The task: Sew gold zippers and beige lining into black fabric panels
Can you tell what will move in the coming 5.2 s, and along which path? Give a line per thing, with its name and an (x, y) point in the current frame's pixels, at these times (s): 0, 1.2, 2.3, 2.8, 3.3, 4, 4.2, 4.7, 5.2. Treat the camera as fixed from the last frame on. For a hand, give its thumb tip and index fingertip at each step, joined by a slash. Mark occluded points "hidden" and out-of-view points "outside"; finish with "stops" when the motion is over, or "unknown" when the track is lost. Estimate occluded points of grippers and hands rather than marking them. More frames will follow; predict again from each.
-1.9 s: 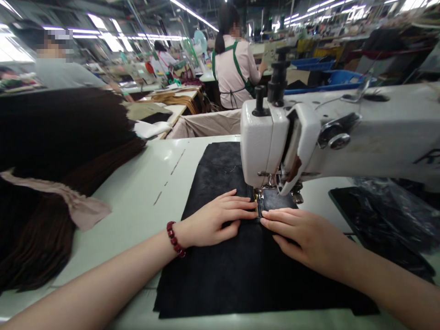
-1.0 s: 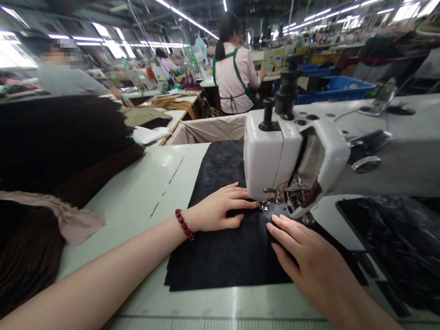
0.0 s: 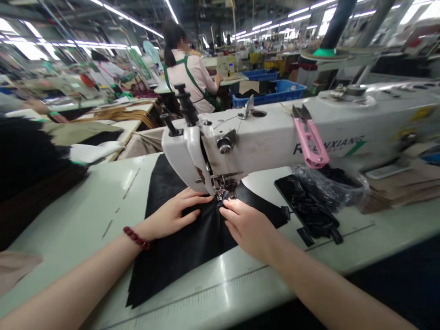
black fabric panel with gold zipper: (199, 229) (200, 225) (198, 260) (200, 258) (202, 252) (195, 258) (197, 255) stops
pink thread snips: (311, 139) (311, 139) (311, 139) (311, 139) (311, 139) (246, 219) (236, 214) (230, 218) (234, 210)
left hand: (200, 211)/(214, 200) (201, 212)/(214, 200) (211, 229)/(222, 212) (209, 228)/(222, 217) (208, 228)/(222, 214) (210, 225)/(219, 220) (210, 225)/(219, 220) (211, 224)/(222, 214) (209, 230)/(222, 217)
right hand: (228, 220)/(219, 211) (330, 234)/(319, 220) (251, 246)/(239, 232) (232, 214)/(223, 209) (297, 183)/(271, 195) (243, 220)/(250, 223) (233, 214)/(242, 217) (229, 219)/(236, 222) (232, 210)/(238, 211)

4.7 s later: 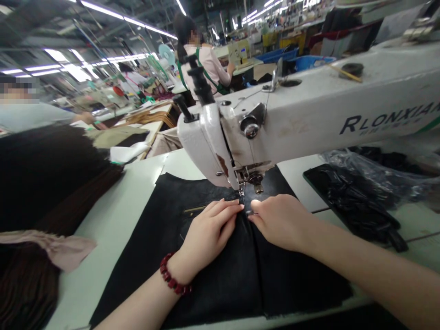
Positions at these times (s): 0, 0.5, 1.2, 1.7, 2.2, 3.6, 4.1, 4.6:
black fabric panel with gold zipper: (223, 252) (225, 250) (227, 246) (228, 244) (230, 244) (226, 249) (223, 250) (223, 252)
pink thread snips: (254, 213) (257, 203) (250, 201) (253, 199) (251, 200) (278, 223) (320, 168) (385, 84)
right hand: (253, 213)/(260, 217) (256, 203)/(262, 205) (252, 202)/(257, 206) (257, 201)/(264, 209) (254, 202)/(257, 205) (275, 225)/(285, 223) unknown

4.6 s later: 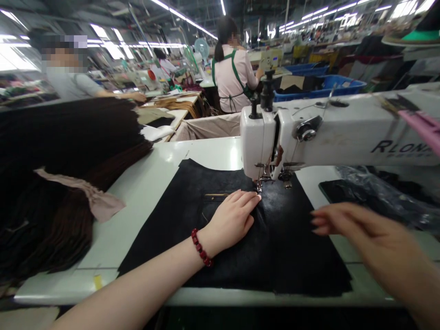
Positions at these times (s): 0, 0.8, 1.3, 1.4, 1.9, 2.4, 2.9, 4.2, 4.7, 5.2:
black fabric panel with gold zipper: (237, 234) (240, 232) (242, 227) (240, 226) (243, 228) (238, 225) (241, 222) (240, 227) stops
pink thread snips: (421, 124) (421, 124) (421, 124) (421, 124) (421, 124) (421, 124) (421, 141) (270, 197) stops

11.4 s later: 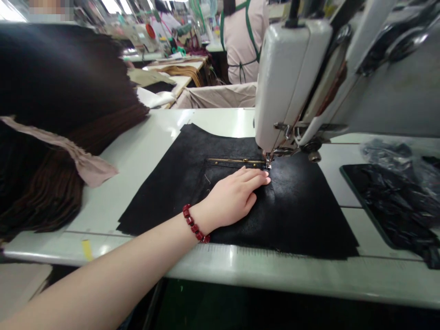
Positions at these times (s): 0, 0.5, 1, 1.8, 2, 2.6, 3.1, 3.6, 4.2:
black fabric panel with gold zipper: (244, 197) (240, 195) (236, 192) (244, 189) (246, 189) (245, 189) (246, 188) (245, 189) (244, 192)
left hand: (254, 191)/(272, 183) (254, 190)/(271, 183) (252, 190)/(271, 181) (257, 188)/(268, 187) (258, 188)/(269, 187) (260, 191)/(270, 187) (261, 194)/(276, 188) (258, 194)/(273, 190) (260, 207)/(274, 194)

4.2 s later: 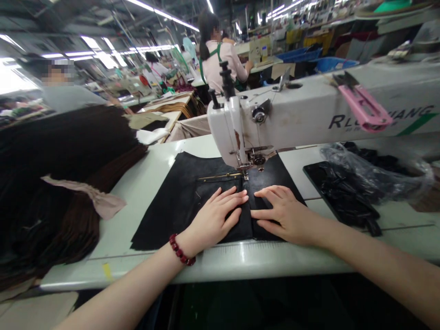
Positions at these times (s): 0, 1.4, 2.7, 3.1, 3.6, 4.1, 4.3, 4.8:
black fabric panel with gold zipper: (225, 202) (224, 200) (220, 200) stops
small black tab: hidden hidden hidden hidden (378, 223) (406, 226) (300, 218) (268, 213)
left hand: (240, 212)/(251, 199) (241, 230)/(247, 217) (250, 231)/(251, 203) (249, 229)/(250, 202) (248, 226)/(255, 206) (248, 227)/(251, 209) stops
right hand: (261, 219)/(250, 214) (253, 235)/(251, 212) (253, 199)/(245, 193) (327, 232)/(316, 224) (369, 228)/(380, 226) (382, 232)/(387, 228) (297, 224)/(306, 225) (274, 219)/(279, 220)

